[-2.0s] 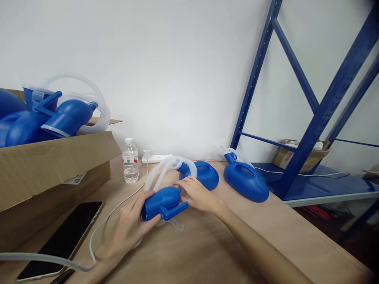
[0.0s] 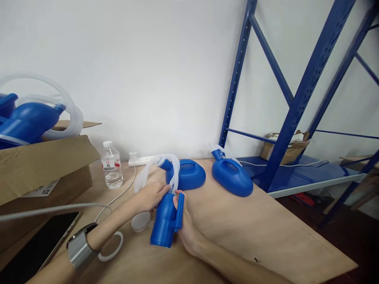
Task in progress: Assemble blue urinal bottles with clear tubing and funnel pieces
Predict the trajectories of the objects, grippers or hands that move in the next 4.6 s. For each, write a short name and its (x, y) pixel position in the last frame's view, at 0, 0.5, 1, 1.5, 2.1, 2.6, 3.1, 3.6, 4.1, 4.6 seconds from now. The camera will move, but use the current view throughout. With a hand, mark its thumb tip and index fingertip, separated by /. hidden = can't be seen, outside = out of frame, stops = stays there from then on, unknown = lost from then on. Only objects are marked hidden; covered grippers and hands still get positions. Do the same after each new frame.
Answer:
blue funnel cup with handle: (165, 219) (166, 221) (168, 221) (168, 232) (171, 220) (168, 221) (170, 221) (173, 221) (171, 221) (184, 213)
clear coiled tube: (154, 163) (149, 161) (144, 161) (140, 160) (139, 159) (138, 160) (140, 155) (138, 159) (135, 162) (137, 154)
right hand: (176, 195)/(174, 191) (174, 197)/(174, 195) (179, 193)/(173, 192) (173, 202)/(167, 195) (169, 203)/(161, 202) (161, 206)/(163, 198) unknown

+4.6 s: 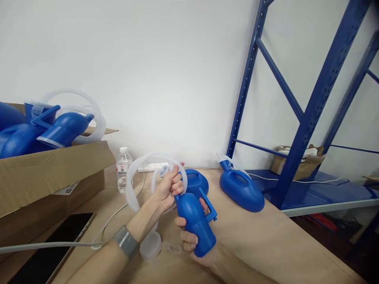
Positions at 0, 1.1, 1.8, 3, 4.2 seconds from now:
blue funnel cup with handle: (195, 222) (202, 212) (213, 208) stops
clear coiled tube: (151, 161) (142, 192) (132, 191) (150, 211) (140, 210)
blue urinal bottle: (193, 183) (193, 183) (174, 185) (181, 181) (184, 187)
small white ring: (170, 171) (170, 171) (170, 171) (162, 172) (162, 173)
left hand: (179, 163)/(181, 168) (176, 186)/(168, 187) (153, 169)/(155, 172) (163, 182)/(163, 167) (146, 172)/(150, 160)
right hand: (201, 198)/(180, 222) (193, 201)/(193, 194) (181, 183)/(178, 170) (168, 169)/(168, 169) (168, 169)/(168, 172)

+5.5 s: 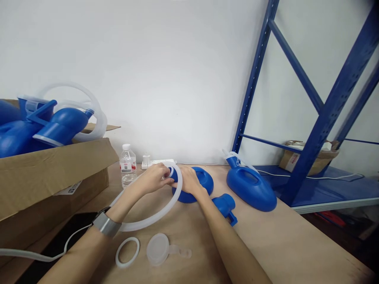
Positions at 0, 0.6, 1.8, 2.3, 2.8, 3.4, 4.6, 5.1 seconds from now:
clear coiled tube: (153, 215) (148, 215) (153, 168) (141, 182) (148, 201) stops
blue urinal bottle: (193, 185) (188, 186) (191, 182) (190, 185) (192, 185) (191, 186) (198, 192) (197, 193)
small white ring: (171, 172) hidden (170, 172) (180, 181) (180, 180) (179, 181) (172, 176) (170, 176)
left hand: (171, 178)/(166, 180) (170, 184)/(161, 185) (169, 192)/(181, 184) (172, 172)/(176, 173) (180, 185)/(175, 187) (177, 189)/(171, 189) (170, 180)/(169, 182) (164, 183)/(166, 183)
right hand: (169, 181)/(172, 174) (167, 186)/(165, 177) (175, 181)/(166, 167) (180, 194)/(175, 179) (175, 190)/(176, 182) (173, 192)/(170, 180) (167, 182)/(174, 171) (168, 183)/(173, 173)

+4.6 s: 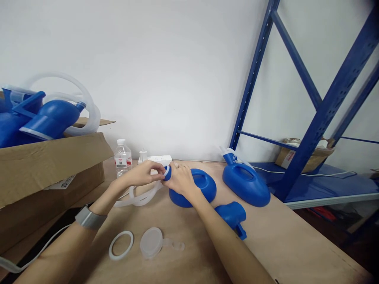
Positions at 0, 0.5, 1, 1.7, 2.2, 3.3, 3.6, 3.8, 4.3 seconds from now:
small white ring: (167, 171) (164, 171) (163, 175) (162, 176) (162, 175) (164, 170) (156, 166) (154, 167) (162, 169)
left hand: (164, 176)/(164, 177) (158, 179)/(160, 179) (158, 183)/(158, 181) (156, 183)/(155, 183) (159, 184)/(154, 183) (156, 176)/(158, 178) (150, 166)/(154, 168) (150, 168)/(152, 166) (167, 172)/(168, 166)
right hand: (162, 178)/(170, 167) (164, 178)/(168, 168) (161, 184)/(165, 173) (159, 185)/(162, 172) (158, 184)/(165, 173) (164, 182)/(168, 172) (163, 182)/(168, 171) (164, 182)/(168, 171) (164, 188)/(169, 173)

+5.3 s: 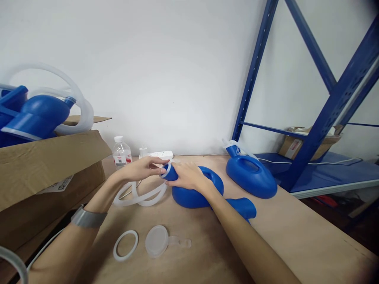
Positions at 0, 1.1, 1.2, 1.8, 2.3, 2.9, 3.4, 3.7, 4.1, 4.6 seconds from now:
blue funnel cup with handle: (240, 208) (240, 208) (240, 208) (205, 186) (177, 195) (173, 217) (172, 220) (172, 221) (176, 221) (194, 201)
large white ring: (126, 245) (140, 217) (141, 215) (157, 200) (152, 199) (158, 205) (151, 214) (150, 215) (154, 214) (177, 195)
right hand: (167, 182)/(171, 168) (174, 162)/(175, 143) (195, 162)/(189, 155) (201, 206)/(191, 168) (182, 202)/(189, 178) (173, 244)/(169, 199) (175, 238)/(168, 211) (174, 233)/(172, 208) (178, 230)/(175, 208) (199, 206)/(191, 188)

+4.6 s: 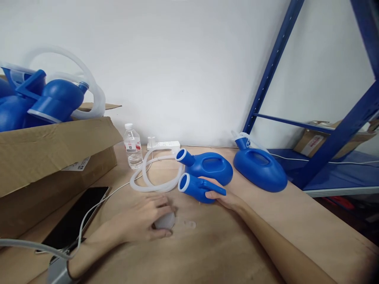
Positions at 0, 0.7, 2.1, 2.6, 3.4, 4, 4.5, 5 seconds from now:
blue funnel cup with handle: (200, 189) (187, 204) (181, 214) (181, 213) (180, 219) (180, 218) (177, 212) (180, 209)
large white ring: (184, 182) (167, 199) hidden hidden hidden hidden hidden hidden
clear lid with strap: (165, 221) (163, 200) (159, 216) (159, 215) (158, 222) (159, 222) (158, 219) (165, 217)
left hand: (170, 236)/(180, 211) (168, 207)/(166, 179) (174, 197)/(165, 207) (176, 194)/(163, 207) (173, 199)/(164, 214) (175, 202)/(170, 213) (175, 192)/(164, 206) (175, 192)/(173, 204)
right hand: (204, 194)/(197, 177) (190, 198)/(175, 192) (184, 213)/(175, 203) (184, 211)/(174, 204) (182, 221)/(177, 211) (182, 219)/(177, 211) (179, 203)/(180, 176) (177, 196)/(177, 189)

